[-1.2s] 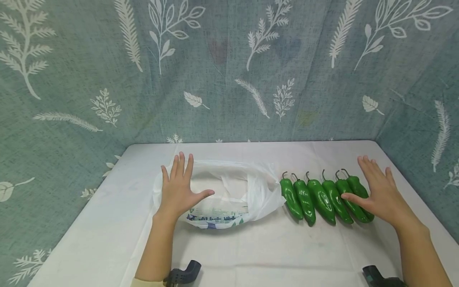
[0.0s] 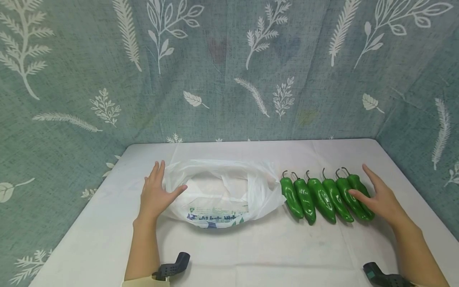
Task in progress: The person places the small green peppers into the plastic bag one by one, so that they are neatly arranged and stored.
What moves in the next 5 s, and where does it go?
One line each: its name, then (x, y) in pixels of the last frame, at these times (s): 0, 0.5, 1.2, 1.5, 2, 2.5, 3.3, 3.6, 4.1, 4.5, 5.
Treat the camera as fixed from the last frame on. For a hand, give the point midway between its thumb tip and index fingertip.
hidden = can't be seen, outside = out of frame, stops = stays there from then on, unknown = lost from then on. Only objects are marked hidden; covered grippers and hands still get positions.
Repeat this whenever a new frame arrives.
green pepper: (360, 195) (360, 195) (360, 195) (360, 195) (363, 192) (364, 190) (364, 183) (362, 181) (354, 178) (341, 177) (330, 176)
left hand: (166, 173) (164, 177) (164, 183) (166, 185) (163, 187) unknown
right hand: (348, 176) (351, 178) (351, 179) (351, 181) (349, 182) (351, 184) (353, 181) (351, 178) (343, 177) (332, 177) (320, 175)

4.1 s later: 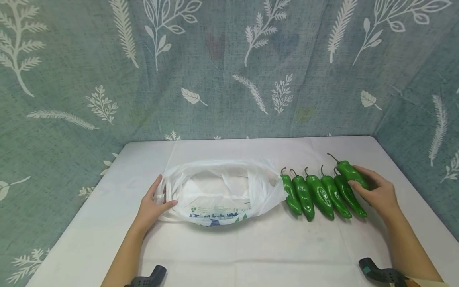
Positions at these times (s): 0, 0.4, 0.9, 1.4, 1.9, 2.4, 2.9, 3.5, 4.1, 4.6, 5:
green pepper: (352, 175) (340, 174) (328, 173) (314, 173) (300, 172) (283, 173) (262, 177) (241, 179) (224, 176) stops
right hand: (341, 174) (331, 174) (318, 173) (303, 173) (290, 173) (273, 174) (251, 178) (228, 180) (213, 177) stops

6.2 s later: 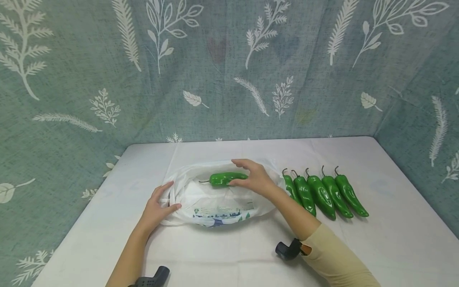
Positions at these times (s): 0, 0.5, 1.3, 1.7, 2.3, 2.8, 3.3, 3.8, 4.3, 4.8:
right hand: (223, 172) (232, 170) (260, 171) (276, 169) (308, 172) (328, 175) (339, 176) (338, 181) (341, 185) (342, 185)

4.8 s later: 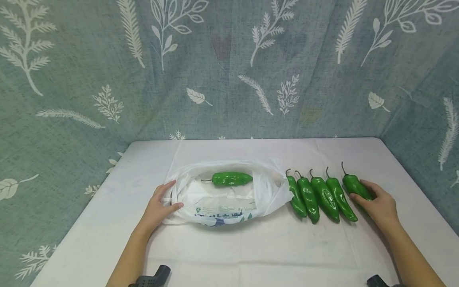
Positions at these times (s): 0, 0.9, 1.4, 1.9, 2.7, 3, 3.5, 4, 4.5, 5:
green pepper: (359, 190) (352, 186) (342, 184) (334, 185) (315, 180) (307, 178) (288, 176) (272, 176) (257, 179) (243, 181)
right hand: (347, 187) (341, 181) (330, 180) (321, 181) (302, 176) (293, 175) (275, 174) (260, 175) (244, 179) (229, 181)

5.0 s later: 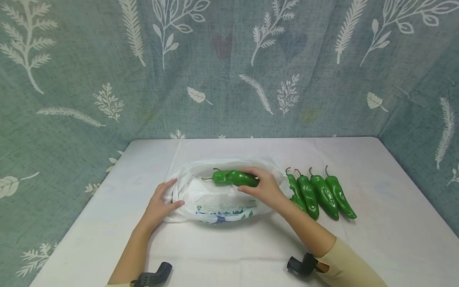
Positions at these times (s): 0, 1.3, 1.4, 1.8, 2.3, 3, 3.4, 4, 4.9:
green pepper: (245, 179) (231, 186) (231, 187) (231, 188) (230, 187) (231, 185) stops
right hand: (230, 179) (219, 186) (219, 186) (218, 187) (219, 187) (219, 185) (220, 184) (222, 180) (233, 183)

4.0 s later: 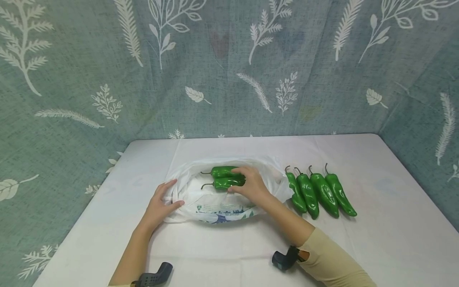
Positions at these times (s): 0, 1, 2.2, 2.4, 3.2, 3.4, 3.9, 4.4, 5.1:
right hand: (221, 180) (232, 182) (258, 181) (264, 180) (288, 176) (294, 174) (306, 172) (316, 169) (325, 173)

